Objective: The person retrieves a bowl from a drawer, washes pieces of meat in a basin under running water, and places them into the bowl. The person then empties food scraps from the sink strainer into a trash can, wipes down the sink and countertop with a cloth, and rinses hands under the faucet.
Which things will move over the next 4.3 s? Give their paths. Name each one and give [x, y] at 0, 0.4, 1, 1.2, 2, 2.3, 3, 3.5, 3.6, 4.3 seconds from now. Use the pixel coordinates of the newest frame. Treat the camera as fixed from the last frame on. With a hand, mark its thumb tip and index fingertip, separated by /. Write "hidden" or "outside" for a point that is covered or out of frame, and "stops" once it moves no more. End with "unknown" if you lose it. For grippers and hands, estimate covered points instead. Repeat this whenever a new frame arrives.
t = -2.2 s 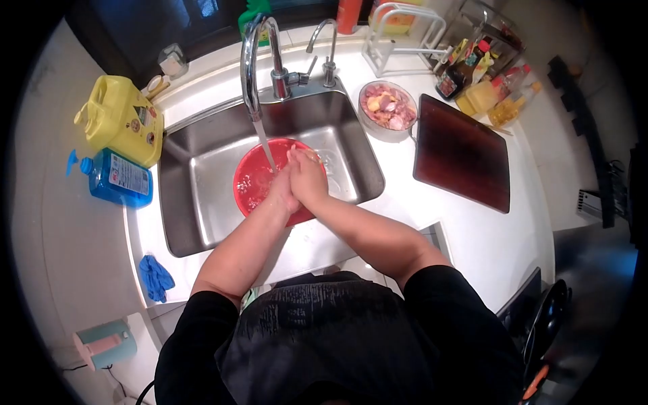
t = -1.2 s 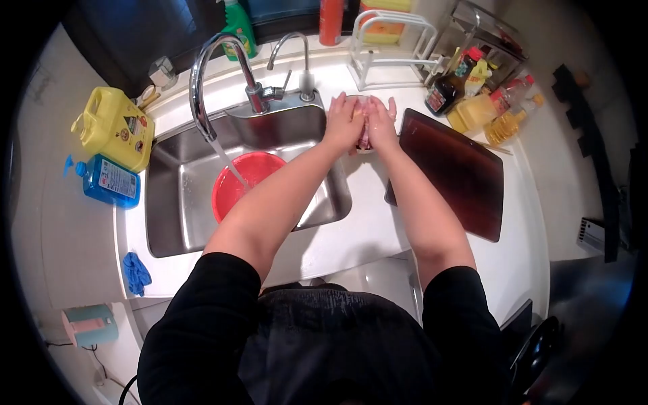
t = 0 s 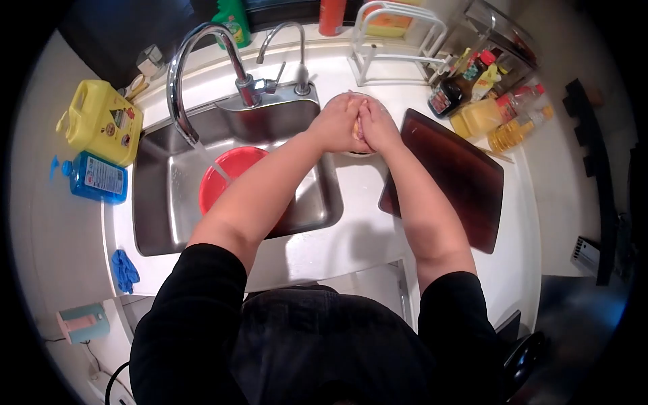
handful of raw meat pieces: hidden hidden hidden hidden [240, 215] [238, 210] [216, 187] [213, 185] [212, 186] [155, 186]
left hand: [368, 147]/[363, 97] [345, 151]/[337, 102] [249, 211]/[249, 197] [261, 216]/[264, 206] [233, 216]/[236, 218] [236, 213]/[238, 217] [212, 163]/[224, 162] [209, 161]/[226, 159] [206, 161]/[221, 159] [151, 166]/[163, 171]
right hand: [364, 106]/[365, 101] [360, 111]/[363, 99] [282, 172]/[284, 170] [268, 174]/[269, 172] [239, 231]/[237, 227] [248, 210]/[245, 209] [214, 167]/[224, 166] [208, 169]/[218, 157] [207, 168]/[217, 155] [254, 179]/[254, 173]

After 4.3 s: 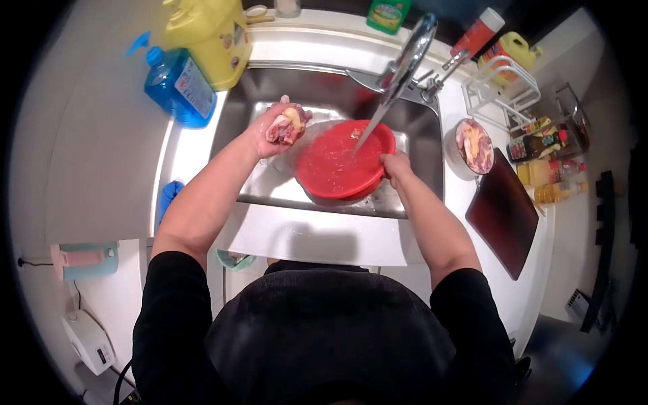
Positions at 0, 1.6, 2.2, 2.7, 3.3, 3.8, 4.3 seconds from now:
white ribbed bowl of meat: [470, 148] [470, 148] [472, 153] [470, 151] [465, 146] [456, 137] [443, 145]
handful of raw meat pieces: [287, 125] [339, 168] [490, 134] [493, 142] [484, 133] hidden hidden
left hand: [292, 102]/[304, 113] [347, 144]/[358, 161] [494, 142]/[488, 118] [497, 160]/[489, 121] [493, 151]/[482, 117] [455, 126]/[449, 109] [425, 131]/[425, 118]
right hand: [378, 158]/[376, 153] [398, 167]/[395, 155] [499, 161]/[492, 158] [501, 154]/[479, 148] [488, 144]/[476, 142] [473, 131]/[480, 131] [445, 138]/[472, 128]

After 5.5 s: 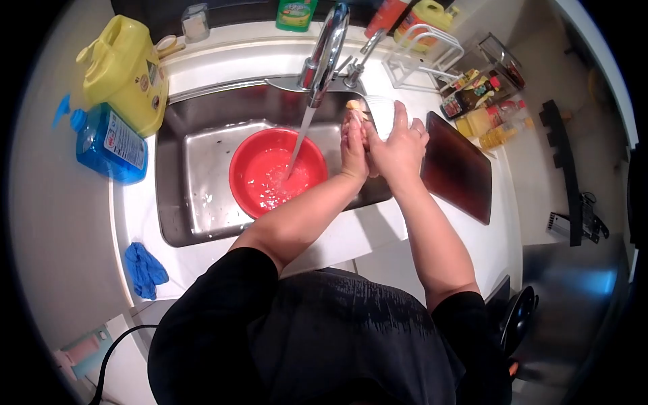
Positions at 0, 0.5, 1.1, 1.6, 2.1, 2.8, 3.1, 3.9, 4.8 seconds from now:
white ribbed bowl of meat: [379, 130] [379, 130] [373, 140] [377, 136] [374, 134] [375, 131] [374, 129] [377, 146] [480, 167]
left hand: [352, 119]/[362, 113] [348, 120]/[364, 118] [372, 124]/[357, 100] [361, 128]/[359, 108] [355, 127]/[354, 112] [356, 121]/[364, 106] [359, 122]/[360, 108] [412, 104]/[403, 108] [299, 125]/[303, 126]
right hand: [370, 127]/[402, 105] [365, 129]/[396, 104] [382, 131]/[405, 125] [363, 133]/[402, 113] [354, 133]/[393, 108] [352, 132]/[391, 107] [349, 131]/[387, 105] [413, 139]/[389, 132] [500, 175]/[487, 165]

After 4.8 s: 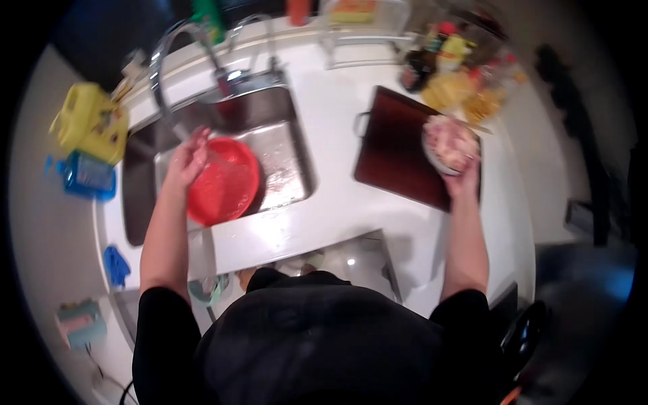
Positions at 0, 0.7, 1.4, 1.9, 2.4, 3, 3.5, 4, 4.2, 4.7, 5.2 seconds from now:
red plastic basin: [220, 181] [216, 189] [202, 156] [206, 169] [213, 173] [155, 165] [158, 176] [173, 174] stops
blue cloth: [115, 265] [115, 265] [115, 265] [115, 265] [115, 265] [115, 265] [115, 265] [123, 266] [190, 258] [303, 204] [325, 139]
left hand: [197, 138]/[202, 138] [186, 204]/[191, 205] [172, 182]/[172, 172] [171, 199]/[174, 187] [173, 197]/[176, 186] [136, 189]/[130, 182] [147, 199]/[143, 201] [135, 281]/[127, 264] [188, 281]/[192, 261] [297, 243]/[317, 233] [233, 159]/[236, 155]
right hand: [479, 153]/[461, 142] [221, 153]/[218, 151] [173, 136]/[169, 133] [185, 191]/[183, 187] [184, 186]/[184, 184] [196, 159]/[190, 156] [257, 188]/[252, 181] [227, 182]/[220, 174] [235, 190]/[228, 181] [293, 216]/[300, 195] [313, 139]/[327, 121]

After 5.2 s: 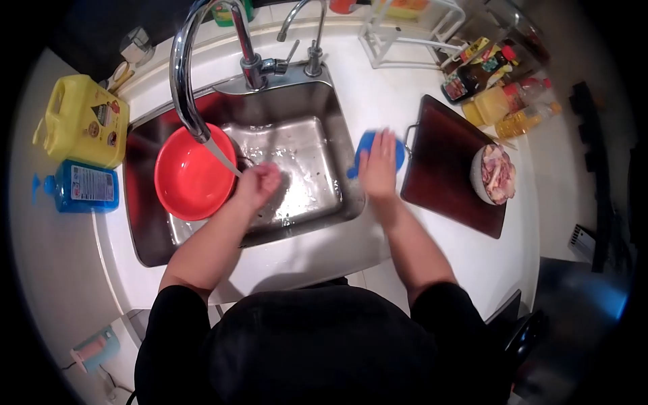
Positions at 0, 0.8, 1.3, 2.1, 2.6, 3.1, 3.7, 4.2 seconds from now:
blue cloth: [379, 154] [349, 106] [349, 104] [352, 105] [350, 107] [218, 175] [244, 171] [245, 172]
metal sink strainer: [243, 168] [241, 173] [248, 171] [253, 219] stops
left hand: [266, 166]/[269, 162] [243, 193]/[242, 187] [244, 185]/[246, 179] [234, 222]/[246, 208] [246, 158]/[252, 158] [205, 156]/[223, 152] [218, 163]/[221, 145] [228, 157]/[239, 152]
right hand: [366, 153]/[383, 135] [345, 111]/[338, 89] [345, 110]/[338, 89] [345, 110]/[340, 90] [341, 108]/[340, 93] [204, 164]/[208, 162] [233, 164]/[239, 155] [221, 157]/[232, 156]

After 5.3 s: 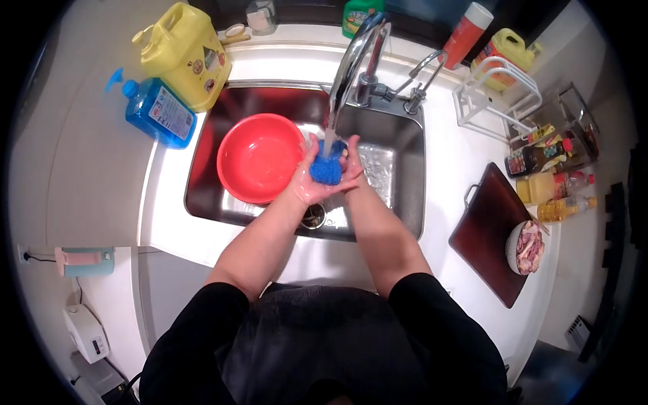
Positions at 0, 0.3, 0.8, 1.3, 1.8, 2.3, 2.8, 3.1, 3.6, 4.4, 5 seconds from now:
blue cloth: [327, 164] [332, 154] [361, 179] [361, 184] [455, 187] [437, 141] [432, 191] [410, 250] [286, 262] [258, 260] [250, 257]
metal sink strainer: [312, 216] [312, 216] [312, 216] [312, 216] [312, 216] [317, 215] [338, 187] [304, 199] [244, 206] [193, 270] [208, 260]
left hand: [317, 142]/[341, 147] [345, 151]/[349, 162] [364, 197]/[354, 185] [342, 173]/[347, 179] [375, 170]/[376, 174] [313, 221]/[316, 220] [336, 206]/[329, 194] [296, 217]/[296, 203] [225, 219]/[229, 212] [182, 270]/[185, 272] [200, 264]/[201, 264]
right hand: [337, 139]/[324, 142] [332, 120]/[328, 122] [356, 164]/[356, 165] [396, 179]/[402, 175] [500, 145]/[510, 143] [424, 127]/[433, 113] [421, 196]/[436, 178] [389, 254]/[409, 237] [272, 267]/[278, 242] [256, 267]/[254, 241] [249, 267]/[251, 240]

